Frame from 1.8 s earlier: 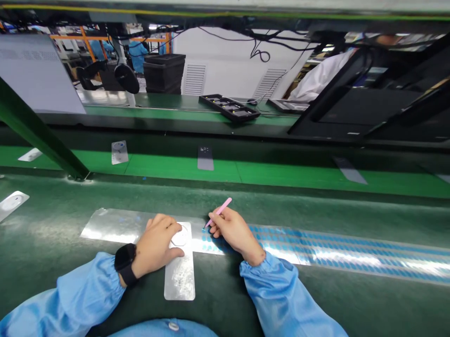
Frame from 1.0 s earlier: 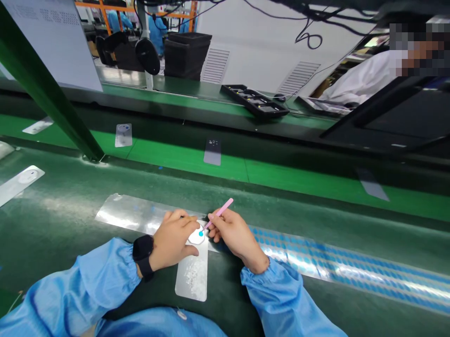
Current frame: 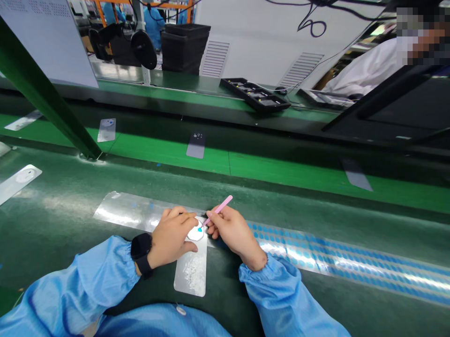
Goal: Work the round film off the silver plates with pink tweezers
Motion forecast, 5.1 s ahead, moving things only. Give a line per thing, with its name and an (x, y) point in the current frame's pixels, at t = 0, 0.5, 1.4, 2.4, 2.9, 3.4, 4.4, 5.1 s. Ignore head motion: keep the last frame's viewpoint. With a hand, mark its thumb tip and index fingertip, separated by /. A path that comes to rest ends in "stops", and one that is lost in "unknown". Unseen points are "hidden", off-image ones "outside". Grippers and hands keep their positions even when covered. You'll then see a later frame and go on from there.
pink tweezers: (217, 211) (217, 211) (218, 210) (222, 209) (221, 207) (232, 208) (233, 205) (233, 213)
silver plate with round ring: (191, 260) (191, 260) (191, 260) (191, 260) (191, 260) (200, 255) (145, 131) (145, 131)
silver plate with round ring: (196, 145) (196, 145) (196, 145) (196, 145) (196, 145) (196, 145) (149, 124) (197, 246)
small round blue film: (200, 229) (200, 229) (203, 230) hidden hidden (214, 231) (147, 126) (147, 126)
left hand: (197, 250)/(197, 230) (195, 251)/(196, 232) (195, 249)/(197, 236) (192, 246)/(198, 233) (190, 245)/(198, 233) (191, 229)/(196, 217) (141, 128)/(142, 124) (178, 238)/(182, 232)
right hand: (204, 211)/(207, 219) (206, 212)/(208, 218) (205, 213)/(208, 218) (208, 209)/(211, 214) (207, 208)/(210, 214) (221, 204)/(221, 212) (227, 202)/(223, 209) (219, 214)/(224, 219)

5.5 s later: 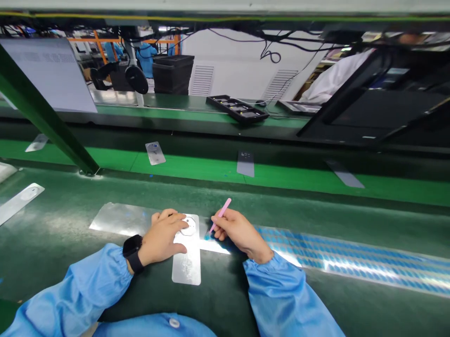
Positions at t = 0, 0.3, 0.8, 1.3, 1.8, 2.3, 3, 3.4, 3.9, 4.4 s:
pink tweezers: (220, 215) (212, 213) (208, 211) (208, 212) (208, 211) (211, 211) (212, 211) (213, 210) (221, 208) (220, 207)
silver plate with round ring: (186, 250) (186, 250) (186, 250) (186, 250) (186, 250) (186, 250) (186, 250) (188, 256) (159, 172) (148, 152)
small round blue film: (207, 237) (193, 231) (191, 228) (191, 228) (193, 227) hidden hidden (197, 232) (169, 161) (158, 150)
left hand: (186, 251)/(189, 230) (190, 255)/(191, 231) (189, 255)/(191, 235) (189, 255)/(191, 235) (188, 256)/(192, 237) (188, 254)/(194, 236) (185, 251)/(194, 236) (186, 251)/(190, 234) (160, 153)/(162, 150) (152, 155)/(151, 153)
right hand: (207, 217)/(214, 224) (200, 213)/(205, 221) (198, 213)/(200, 219) (198, 213)/(200, 219) (198, 214)/(200, 219) (200, 212)/(202, 217) (200, 212)/(204, 215) (202, 208)/(205, 214) (216, 202)/(214, 212) (214, 201)/(212, 211)

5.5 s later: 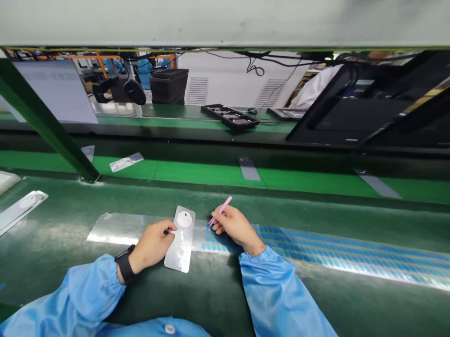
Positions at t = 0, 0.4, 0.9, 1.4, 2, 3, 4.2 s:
pink tweezers: (220, 212) (213, 220) (211, 224) (202, 216) stops
silver plate with round ring: (180, 239) (179, 249) (180, 254) stops
small round blue film: hidden hidden (203, 245) (190, 237) (188, 234) stops
left hand: (170, 234)/(176, 234) (178, 247)/(180, 234) (185, 255)/(186, 234) (186, 261)/(187, 234) (188, 262)/(187, 237) (186, 263)/(186, 238) (184, 260)/(189, 240)
right hand: (210, 214)/(213, 217) (204, 226)/(207, 229) (198, 229)/(205, 234) (190, 217)/(196, 225) (189, 218)/(193, 225) (191, 218)/(193, 224) (192, 214)/(194, 218)

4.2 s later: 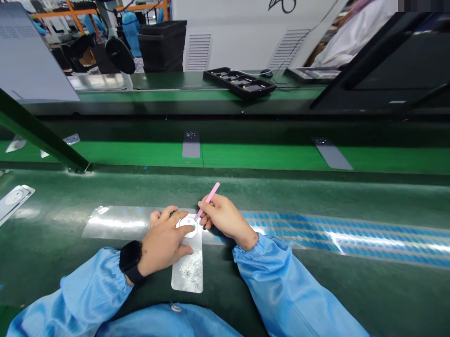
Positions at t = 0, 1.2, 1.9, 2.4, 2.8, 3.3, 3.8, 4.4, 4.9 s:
pink tweezers: (207, 201) (213, 198) (216, 197) (213, 197) (235, 192) (229, 195) (232, 196) (212, 207) (211, 208)
silver plate with round ring: (188, 255) (194, 248) (60, 142) stops
silver plate with round ring: (191, 144) (191, 144) (166, 140) (156, 139) (158, 141) (182, 247) (192, 258) stops
small round blue film: (195, 227) (196, 222) (82, 138) stops
small round blue film: hidden hidden hidden hidden hidden hidden (215, 216) (198, 228) (197, 229)
left hand: (190, 252)/(194, 231) (180, 229)/(184, 215) (167, 149)/(162, 143) (166, 145)/(161, 140) (147, 141)/(151, 140) (172, 245)/(178, 240) (191, 244)/(190, 223) (194, 246)/(192, 228) (193, 244)/(193, 226)
right hand: (197, 203)/(199, 208) (199, 197)/(205, 204) (207, 192)/(208, 202) (203, 193)/(206, 202) (219, 191)/(223, 198) (218, 197)/(220, 202) (217, 196)/(223, 206) (201, 209)/(204, 217) (200, 209)/(203, 216)

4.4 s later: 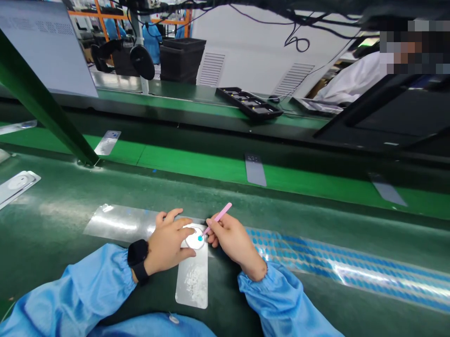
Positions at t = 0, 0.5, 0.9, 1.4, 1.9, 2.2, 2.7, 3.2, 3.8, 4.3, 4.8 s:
pink tweezers: (217, 218) (216, 219) (215, 219) (215, 218) (215, 218) (214, 218) (220, 216) (219, 216) (225, 216) stops
silver plate with round ring: (192, 268) (192, 268) (192, 268) (192, 268) (192, 268) (192, 268) (192, 268) (192, 268) (195, 246) (173, 141) (152, 145)
silver plate with round ring: (255, 170) (255, 170) (255, 170) (255, 170) (255, 170) (255, 170) (255, 170) (255, 170) (255, 170) (255, 170) (186, 150)
small round blue film: (200, 238) (200, 238) (200, 239) (200, 239) (200, 239) (200, 238) (198, 237) (196, 236) (192, 217) (176, 181) (158, 140)
left hand: (194, 255)/(194, 236) (193, 254)/(195, 235) (193, 254)/(194, 236) (193, 255)/(195, 236) (192, 252)/(196, 242) (191, 251)/(199, 244) (189, 249)/(197, 241) (188, 250)/(195, 242) (181, 218)/(188, 210) (177, 139)/(177, 136) (190, 151)/(189, 146)
right hand: (206, 219)/(208, 227) (205, 219)/(207, 226) (204, 220)/(207, 226) (204, 220)/(207, 227) (204, 221)/(207, 226) (203, 221)/(205, 226) (207, 214)/(211, 222) (208, 215)/(211, 222) (212, 211)/(216, 221) (217, 208)/(217, 218) (216, 209)/(215, 218)

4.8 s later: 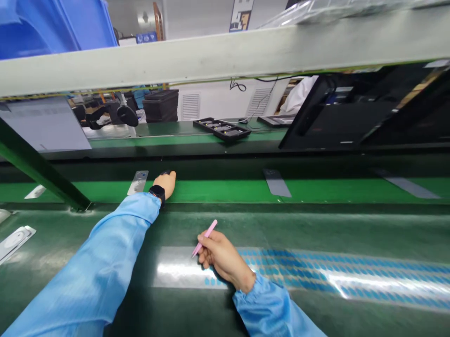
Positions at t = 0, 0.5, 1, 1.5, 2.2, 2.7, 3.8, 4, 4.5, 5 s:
pink tweezers: (205, 238) (216, 236) (214, 239) (214, 238) (213, 238) (198, 248) stops
silver plate with round ring: (164, 183) (170, 272) (176, 312) stops
small round blue film: hidden hidden hidden hidden (201, 261) (185, 274) stops
left hand: (172, 181)/(171, 177) (157, 263)/(167, 256) (148, 298)/(153, 292) unknown
right hand: (193, 234)/(198, 244) (203, 241)/(209, 245) (203, 243)/(208, 247) (202, 241)/(210, 250) (198, 241)/(207, 248) (187, 252)/(192, 258) stops

